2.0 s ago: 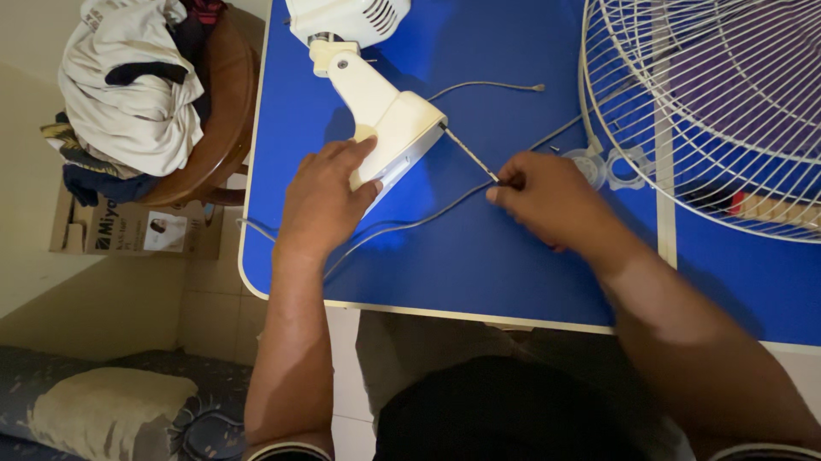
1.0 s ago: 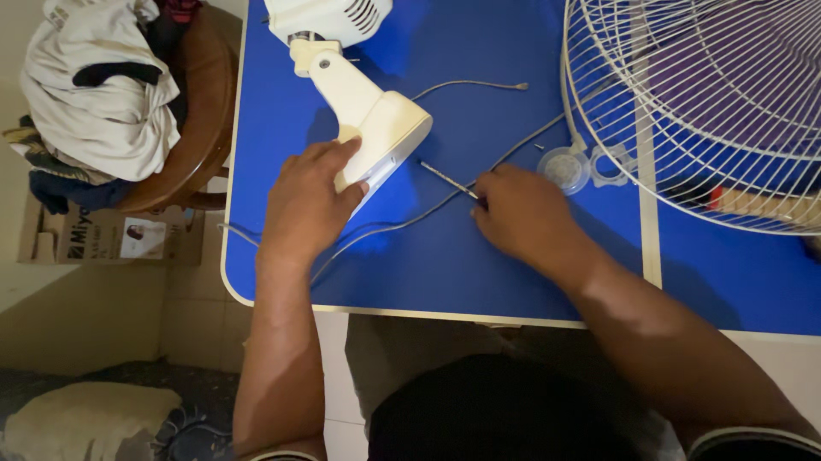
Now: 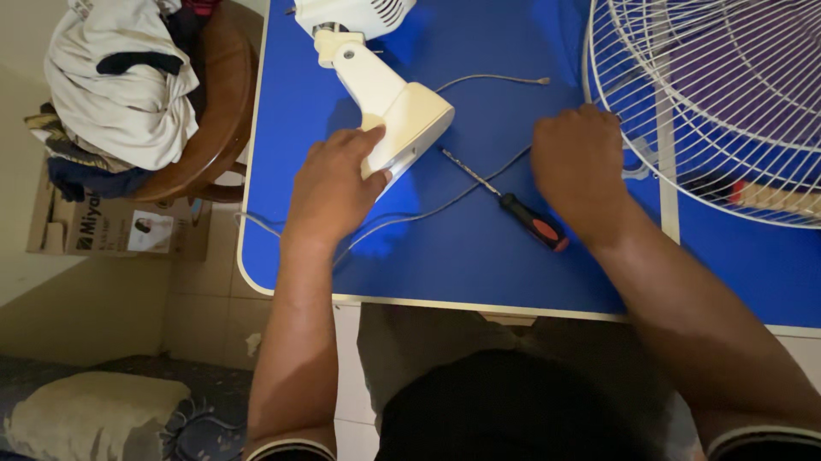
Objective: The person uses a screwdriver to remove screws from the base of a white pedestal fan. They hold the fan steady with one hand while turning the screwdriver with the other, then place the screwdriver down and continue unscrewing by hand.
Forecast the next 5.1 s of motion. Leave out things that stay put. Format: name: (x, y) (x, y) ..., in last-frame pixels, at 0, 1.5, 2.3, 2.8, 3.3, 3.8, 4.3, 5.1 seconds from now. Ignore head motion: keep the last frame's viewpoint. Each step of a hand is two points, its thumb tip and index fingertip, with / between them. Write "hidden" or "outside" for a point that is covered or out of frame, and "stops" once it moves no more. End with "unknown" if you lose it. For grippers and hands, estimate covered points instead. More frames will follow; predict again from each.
right hand: (551, 143)/(555, 149) (456, 126)/(458, 114) (454, 124)/(462, 94) (449, 120)/(462, 108) (451, 111)/(455, 120) (449, 113)/(449, 124) (449, 117)/(451, 117) (448, 115)/(457, 117)

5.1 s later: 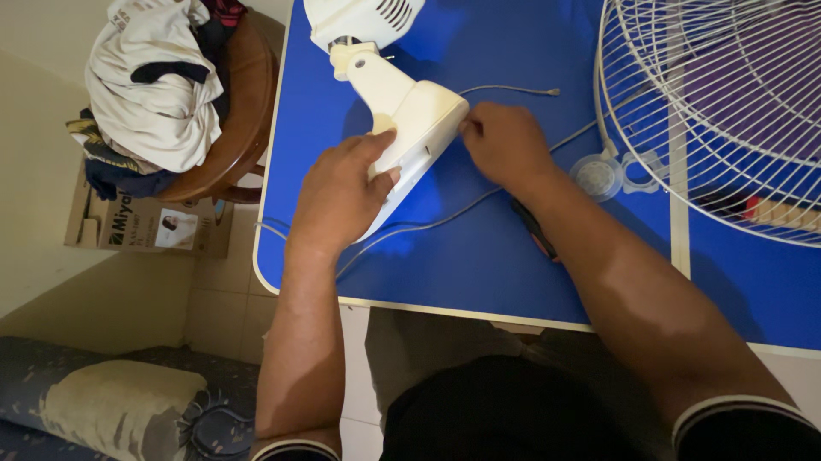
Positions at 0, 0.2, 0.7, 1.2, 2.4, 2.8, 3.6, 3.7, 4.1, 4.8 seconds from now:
screwdriver with black and red handle: (518, 204) (518, 204) (518, 204) (514, 201) (522, 183) stops
right hand: (462, 124)/(470, 126) (461, 123)/(470, 129) (466, 128)/(474, 125) (492, 189)/(509, 166) (505, 178)/(511, 168) (505, 179)/(509, 169) (503, 175)/(508, 168) stops

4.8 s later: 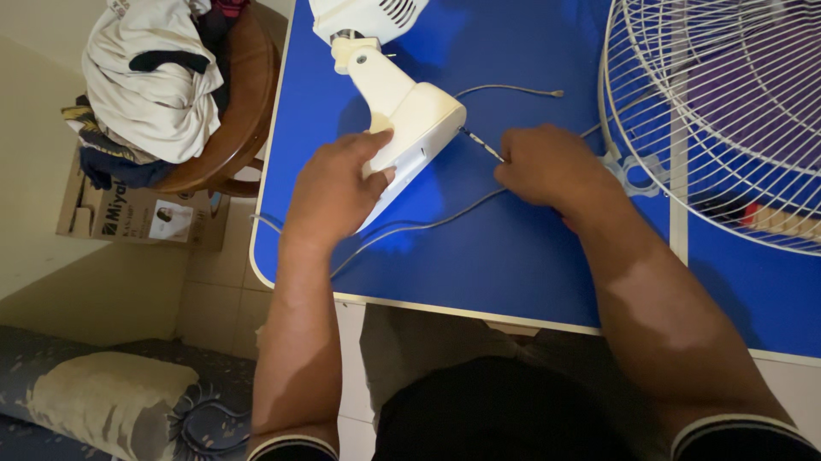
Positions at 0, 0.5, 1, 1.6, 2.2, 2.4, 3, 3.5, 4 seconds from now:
left hand: (392, 173)/(388, 133) (395, 184)/(395, 143) (396, 185)/(396, 142) (396, 185)/(397, 142) (396, 185)/(396, 143) (397, 185)/(396, 143) (393, 188)/(392, 143) (407, 178)/(395, 127) (420, 159)/(401, 139)

